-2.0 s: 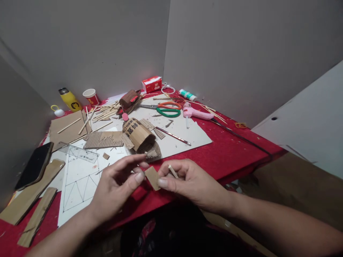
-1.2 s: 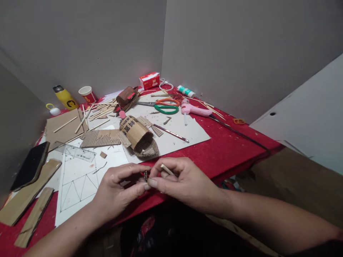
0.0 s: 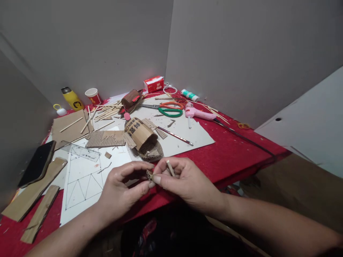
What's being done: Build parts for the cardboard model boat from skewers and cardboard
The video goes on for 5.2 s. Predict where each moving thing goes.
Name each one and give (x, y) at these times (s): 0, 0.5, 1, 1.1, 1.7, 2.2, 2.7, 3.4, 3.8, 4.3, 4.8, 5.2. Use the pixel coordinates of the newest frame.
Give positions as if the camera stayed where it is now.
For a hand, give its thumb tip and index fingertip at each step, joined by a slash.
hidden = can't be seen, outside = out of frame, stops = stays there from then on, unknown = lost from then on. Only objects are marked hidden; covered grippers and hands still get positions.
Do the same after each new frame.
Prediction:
small cardboard rectangle: (150, 175) (149, 172) (148, 171) (148, 170) (147, 169) (143, 170) (152, 180) (149, 177) (150, 179) (148, 178) (145, 174) (144, 169)
short wooden skewer: (170, 168) (168, 166) (167, 165) (167, 166) (173, 168) (237, 188) (188, 184) (157, 186) (169, 182) (177, 182) (177, 172) (164, 170)
left hand: (153, 183)/(154, 171) (151, 175)/(154, 165) (151, 174)/(155, 162) (150, 174)/(155, 160) (145, 165)/(146, 160) (140, 163)/(143, 159) (150, 173)/(153, 160) (149, 178)/(152, 161) (153, 175)/(150, 161) (150, 175)/(148, 160) (147, 169)/(146, 166) (143, 168)/(138, 167)
right hand: (151, 177)/(157, 182) (150, 174)/(156, 179) (148, 173)/(155, 176) (149, 173)/(154, 177) (154, 174)/(158, 174) (211, 195)/(223, 209) (169, 185)/(165, 179) (154, 179)/(158, 186) (155, 174)/(154, 181) (157, 173)/(155, 175) (158, 171)/(159, 181) (143, 174)/(146, 176)

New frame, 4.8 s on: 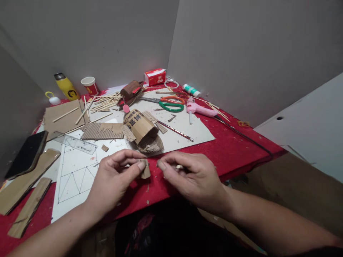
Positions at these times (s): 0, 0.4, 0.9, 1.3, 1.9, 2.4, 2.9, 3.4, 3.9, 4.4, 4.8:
small cardboard rectangle: (144, 168) (143, 163) (144, 163) (147, 165) (148, 165) (146, 161) (134, 153) (144, 170) (139, 166) (141, 160) (142, 160)
short wooden skewer: (179, 167) (165, 164) (162, 160) (163, 161) (162, 159) (166, 162) (173, 176) (170, 169) (173, 157) (186, 159) (177, 156)
left hand: (147, 163)/(145, 160) (143, 161)/(137, 161) (140, 166)/(142, 160) (141, 166)/(143, 162) (140, 168)/(144, 161) (138, 169)/(142, 162) (129, 150)/(126, 149) (141, 161)/(142, 158) (142, 163)/(141, 161) (145, 160)/(139, 161) (147, 161)/(140, 164)
right hand: (159, 165)/(160, 175) (142, 168)/(145, 170) (142, 168)/(149, 167) (147, 171)/(148, 167) (150, 169)/(150, 165) (148, 165)/(153, 166) (155, 181)/(162, 186) (149, 175)/(149, 175) (163, 155)/(154, 168) (186, 146)/(177, 158) (174, 154)/(170, 158)

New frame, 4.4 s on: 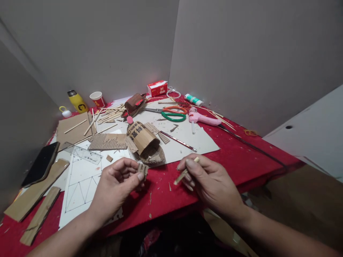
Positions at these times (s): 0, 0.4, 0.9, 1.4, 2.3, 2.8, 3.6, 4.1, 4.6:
small cardboard rectangle: (143, 171) (143, 172) (142, 167) (144, 170) (151, 184) (153, 183) (151, 186) stops
short wooden skewer: (186, 171) (177, 168) (151, 154) (156, 159) (157, 178) (161, 179) (163, 174) (162, 173) (157, 173)
left hand: (146, 172)/(140, 172) (148, 172)/(141, 175) (141, 167)/(140, 165) (143, 171)/(143, 169) (142, 192)/(149, 186) (146, 187)/(149, 182) (147, 184)/(143, 174) (145, 183)/(144, 173) (146, 185)/(145, 171)
right hand: (186, 159)/(178, 170) (173, 167)/(170, 170) (152, 150)/(149, 158) (155, 161)/(151, 166) (155, 184)/(144, 180) (160, 183)/(145, 184) (155, 176)/(153, 176) (154, 177)/(151, 174) (147, 187)/(151, 177)

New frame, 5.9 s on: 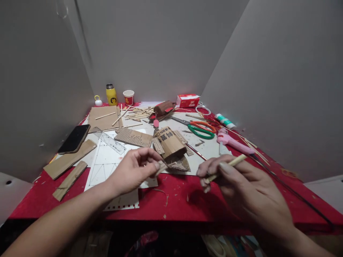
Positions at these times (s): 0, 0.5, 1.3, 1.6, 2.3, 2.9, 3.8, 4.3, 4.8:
small cardboard rectangle: (160, 168) (119, 149) stops
short wooden skewer: (225, 168) (227, 182) (230, 198) (262, 189) (218, 143) (220, 134) (231, 129) (217, 128) (207, 132)
ribbed corrugated cardboard sheet: (134, 138) (134, 138) (130, 136) (126, 130) (114, 110) (118, 112) (119, 115) (121, 116) (125, 117)
small corrugated cardboard scrap: (189, 147) (189, 147) (189, 147) (189, 147) (189, 147) (191, 135) (201, 138) (197, 141) (193, 144)
left hand: (161, 165)/(161, 162) (121, 136)/(118, 137) (122, 126)/(120, 126) unknown

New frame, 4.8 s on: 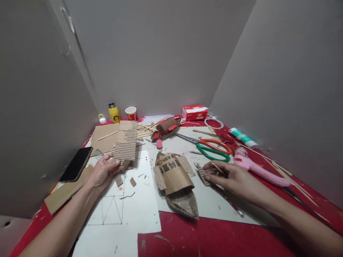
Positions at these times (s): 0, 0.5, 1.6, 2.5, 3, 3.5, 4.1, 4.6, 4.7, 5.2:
short wooden skewer: (218, 169) hidden hidden hidden hidden (214, 200) stops
ribbed corrugated cardboard sheet: (126, 141) (132, 144) (123, 151) stops
small corrugated cardboard scrap: (203, 175) (199, 184) stops
short creased cardboard strip: hidden hidden (64, 220) (64, 220) (69, 208) (120, 212) (184, 245) (173, 212) (174, 214) (174, 216)
left hand: (122, 162)/(117, 155) (124, 162)/(121, 156) (167, 247)/(179, 229) outside (69, 216)/(68, 206) (118, 215)/(118, 208) (188, 223)/(205, 245) (176, 219)/(172, 204) (176, 222)/(174, 206) (175, 219)/(175, 201)

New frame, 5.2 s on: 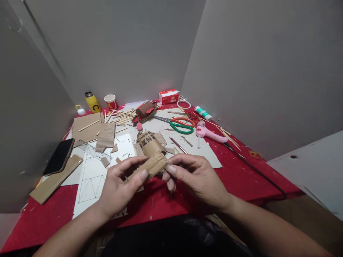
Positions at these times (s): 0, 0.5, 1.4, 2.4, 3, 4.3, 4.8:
short creased cardboard strip: (147, 169) (139, 170) (132, 171) (124, 170) (131, 174) (148, 147) (116, 138)
left hand: (148, 172)/(149, 161) (144, 163)/(146, 160) (139, 162)/(143, 157) (120, 154)/(130, 163) (134, 157)/(144, 166) (131, 162)/(138, 165) (111, 147)/(113, 155)
right hand: (166, 167)/(165, 170) (159, 178)/(164, 182) (146, 198)/(142, 197) (140, 195)/(134, 197) (140, 197)/(141, 202) (145, 164)/(149, 164) unknown

